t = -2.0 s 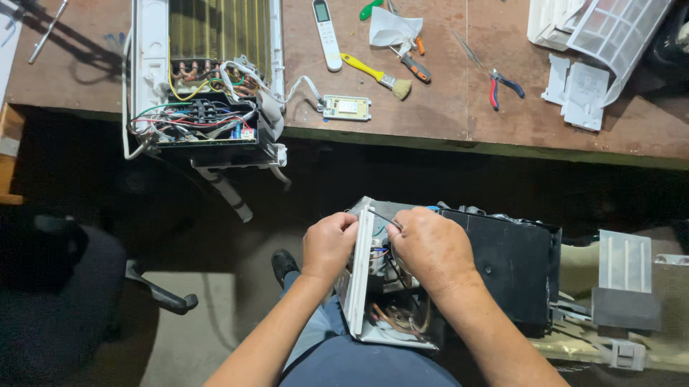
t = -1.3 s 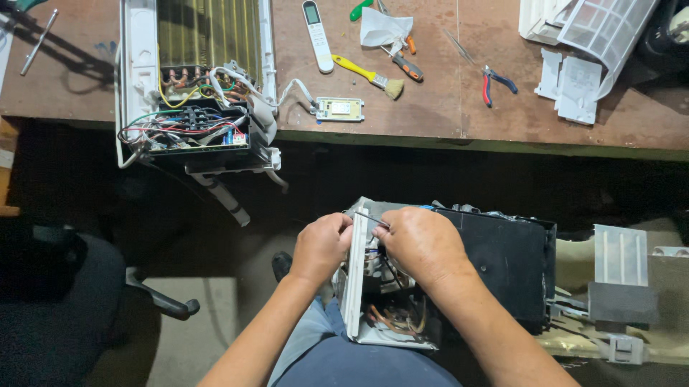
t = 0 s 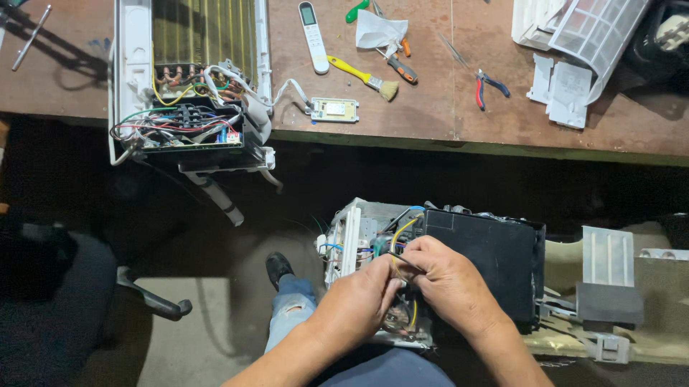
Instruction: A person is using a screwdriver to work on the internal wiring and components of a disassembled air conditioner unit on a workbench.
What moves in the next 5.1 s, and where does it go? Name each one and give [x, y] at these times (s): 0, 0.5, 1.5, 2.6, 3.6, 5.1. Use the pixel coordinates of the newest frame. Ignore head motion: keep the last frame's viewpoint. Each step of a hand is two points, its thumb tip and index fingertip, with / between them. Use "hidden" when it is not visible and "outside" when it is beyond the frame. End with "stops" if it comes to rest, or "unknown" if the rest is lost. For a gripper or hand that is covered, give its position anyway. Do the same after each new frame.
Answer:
orange and black screwdriver: [410, 264] [444, 280] [428, 321] [415, 323] [413, 332] [421, 257]
green wire: [379, 248] [396, 279] [373, 260] stops
yellow wire: [398, 234] [398, 234] [398, 234] [404, 272] [416, 267] [422, 247]
left hand: [400, 288]/[395, 283] [370, 321]/[370, 317] [350, 286]/[350, 291] [386, 248]/[391, 241] [415, 228]/[413, 223] [416, 234]/[436, 218]
right hand: [416, 284]/[411, 284] [427, 292]/[424, 279] [404, 315]/[409, 301] [400, 319]/[411, 323] [401, 322]/[405, 329] [410, 267]/[406, 290]

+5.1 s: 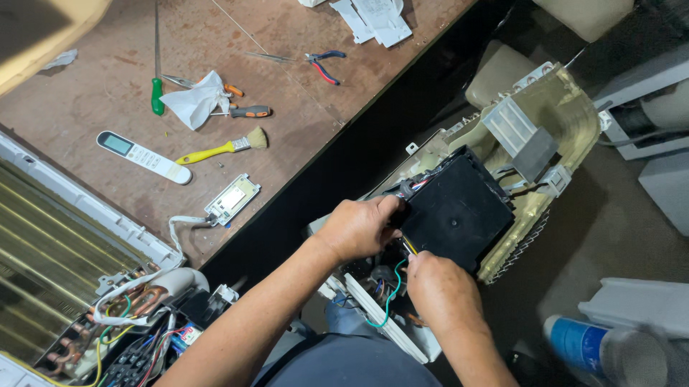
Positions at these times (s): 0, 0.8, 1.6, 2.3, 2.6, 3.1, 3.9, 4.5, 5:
orange and black screwdriver: [411, 249] [412, 254] [400, 253] [421, 242] [412, 249] [410, 248] [420, 252] [428, 275] [431, 273]
yellow wire: [408, 245] [405, 245] [403, 242] [402, 240] [397, 238] [390, 239] [389, 242] [393, 259] [402, 260]
left hand: [396, 242]/[397, 217] [399, 244]/[383, 235] [383, 249]/[383, 238] [400, 246]/[403, 240] [392, 243]/[390, 243] [394, 243]/[384, 242] [379, 256]/[376, 247] [387, 263]/[387, 260] [398, 259]/[383, 257]
right hand: [414, 266]/[426, 282] [420, 269]/[430, 288] [407, 267]/[417, 288] [411, 254]/[418, 256] [410, 253]/[414, 257] [409, 257]/[414, 256] [418, 263]/[425, 264] [421, 283]/[421, 278] [421, 285]/[422, 275]

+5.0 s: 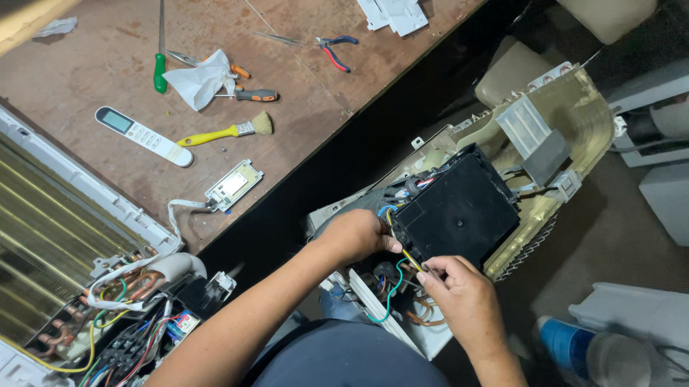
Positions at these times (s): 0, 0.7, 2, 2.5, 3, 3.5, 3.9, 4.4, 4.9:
orange and black screwdriver: [435, 272] [430, 271] [486, 272] [453, 297] [475, 298] [477, 301] [470, 301] [480, 311] [473, 312]
yellow wire: [409, 258] [405, 257] [424, 259] [425, 260] [432, 268] [419, 256] [420, 266] stops
left hand: [402, 255]/[386, 252] [400, 260]/[384, 263] [393, 246]/[387, 248] [397, 245]/[385, 248] [400, 272]/[412, 260] [396, 223]/[387, 233] [383, 212]/[381, 215] [394, 214]/[384, 227] [389, 236]/[390, 232]
right hand: [425, 283]/[426, 274] [423, 278]/[423, 267] [461, 278]/[457, 266] [444, 305]/[460, 316] [452, 307]/[453, 304] [456, 305]/[456, 306] [453, 306]/[451, 304] [465, 315]/[464, 313] [458, 320]/[468, 319]

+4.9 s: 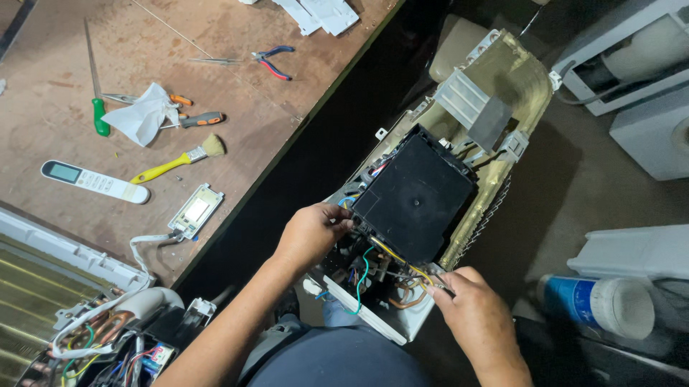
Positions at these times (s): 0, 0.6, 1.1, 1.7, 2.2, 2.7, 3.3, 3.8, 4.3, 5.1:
orange and black screwdriver: [446, 286] [447, 283] [473, 297] [484, 316] [471, 314] [426, 384] outside outside outside outside
green wire: [361, 281] [361, 281] [361, 281] [361, 281] [361, 281] [361, 281] [361, 281] [361, 281] [361, 281] [346, 263]
yellow wire: [392, 254] [389, 252] [395, 258] [352, 224] stops
left hand: [350, 230]/[352, 226] [349, 232]/[349, 229] [350, 244]/[350, 230] [358, 307]/[357, 296] unknown
right hand: [432, 296]/[443, 294] [435, 291]/[436, 285] [450, 303]/[447, 296] [455, 310]/[440, 307] [461, 310]/[438, 321] outside outside outside outside/[306, 379] [361, 267]/[355, 259]

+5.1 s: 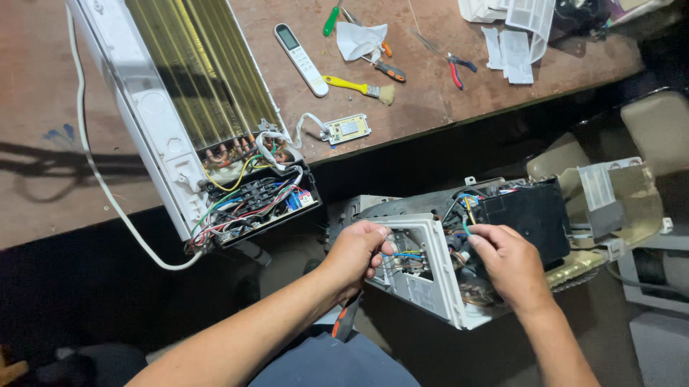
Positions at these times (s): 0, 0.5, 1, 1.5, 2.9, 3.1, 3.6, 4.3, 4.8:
orange and black screwdriver: [351, 301] [359, 297] [499, 264] [473, 235] [453, 229] stops
green wire: [452, 236] [459, 246] [462, 246] [456, 234] [420, 245] [421, 248] stops
left hand: [385, 235]/[390, 238] [386, 224]/[389, 227] [458, 278]/[466, 287] [467, 345]/[474, 342] [416, 237]/[418, 246] [419, 235]/[419, 243] [409, 241]/[412, 253] [415, 240]/[416, 246] [411, 239]/[418, 247]
right hand: [469, 244]/[466, 236] [476, 234]/[466, 223] [474, 276]/[468, 268] [463, 242]/[460, 242] [449, 249]/[449, 252] [447, 249]/[450, 254] stops

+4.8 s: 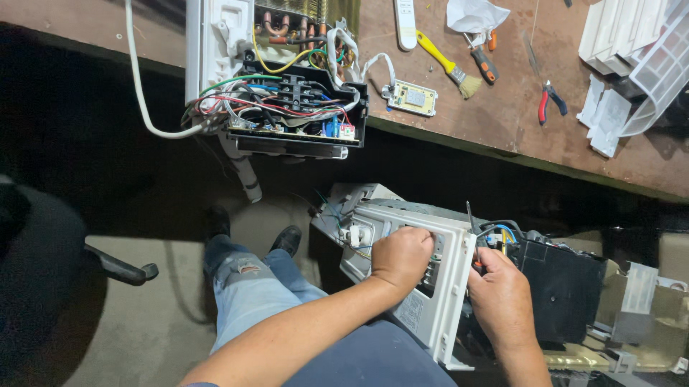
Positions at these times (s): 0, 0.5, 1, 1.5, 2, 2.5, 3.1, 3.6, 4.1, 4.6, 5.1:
orange and black screwdriver: [476, 252] [476, 252] [489, 231] [467, 221] [454, 217] [452, 214] [466, 208] [422, 314] [378, 305] [380, 291] [375, 296]
green wire: [435, 259] [435, 258] [435, 264] [436, 271] [432, 269] [430, 269] [428, 268] [471, 272] stops
left hand: [424, 242]/[425, 255] [426, 244]/[425, 261] [427, 245]/[424, 257] [435, 251]/[438, 261] [437, 251]/[436, 266] [442, 248]/[441, 257] [436, 254]/[435, 257] [422, 252]/[419, 252] [406, 252]/[405, 251] stops
right hand: [464, 271]/[466, 281] [465, 273]/[466, 280] [476, 252]/[467, 255] [460, 257]/[447, 254] [450, 258]/[438, 259] [451, 257]/[436, 253] [463, 253]/[456, 250] [417, 325]/[408, 313] [372, 318]/[374, 297] [374, 303]/[374, 282] [374, 302]/[369, 282]

